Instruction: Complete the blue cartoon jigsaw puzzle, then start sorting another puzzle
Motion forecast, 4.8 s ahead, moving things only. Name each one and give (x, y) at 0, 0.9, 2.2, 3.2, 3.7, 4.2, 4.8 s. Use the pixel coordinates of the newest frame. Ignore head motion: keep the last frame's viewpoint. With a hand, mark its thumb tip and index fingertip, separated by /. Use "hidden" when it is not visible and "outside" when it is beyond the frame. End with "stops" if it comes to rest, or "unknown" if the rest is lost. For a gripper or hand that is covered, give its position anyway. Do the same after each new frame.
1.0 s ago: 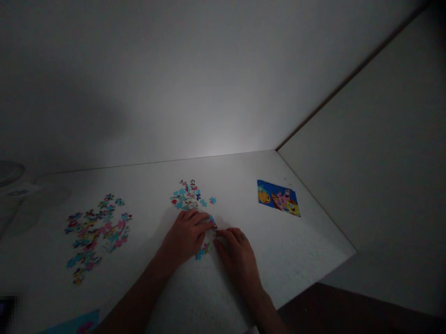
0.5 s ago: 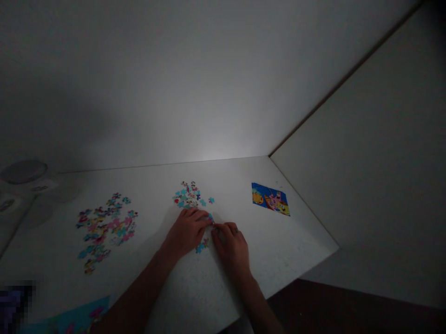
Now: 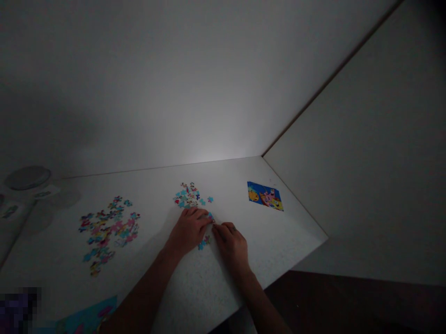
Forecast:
left hand: (206, 225)/(213, 223) (206, 226)/(214, 224) (209, 233)/(216, 229) stops
right hand: (216, 230)/(214, 229) (230, 226)/(224, 222) (211, 193)/(207, 189) (198, 184)/(199, 183) (199, 184)/(198, 182) (202, 188)/(201, 187) (199, 193)/(197, 189)

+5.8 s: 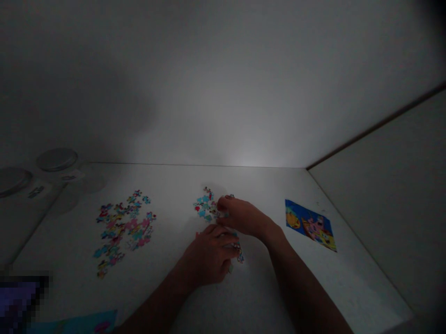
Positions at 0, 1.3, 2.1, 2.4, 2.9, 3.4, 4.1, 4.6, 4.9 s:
light blue jigsaw piece: hidden hidden hidden hidden (225, 197) (225, 197) (229, 186) (223, 193) (223, 194)
right hand: (222, 219)/(220, 212) (209, 212)/(205, 208) (223, 215)/(211, 220) (221, 208)/(207, 210) (233, 196)/(228, 194) (233, 198)/(230, 195) (231, 190)/(228, 190) (230, 194)/(226, 188) (223, 196)/(223, 195)

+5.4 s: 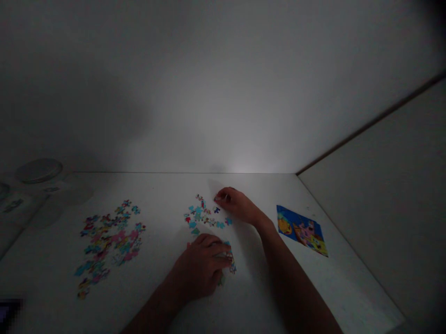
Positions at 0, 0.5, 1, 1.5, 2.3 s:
right hand: (218, 202)/(218, 199) (218, 206)/(217, 203) (219, 200)/(219, 197) (223, 199)/(218, 199) (228, 196)/(224, 195)

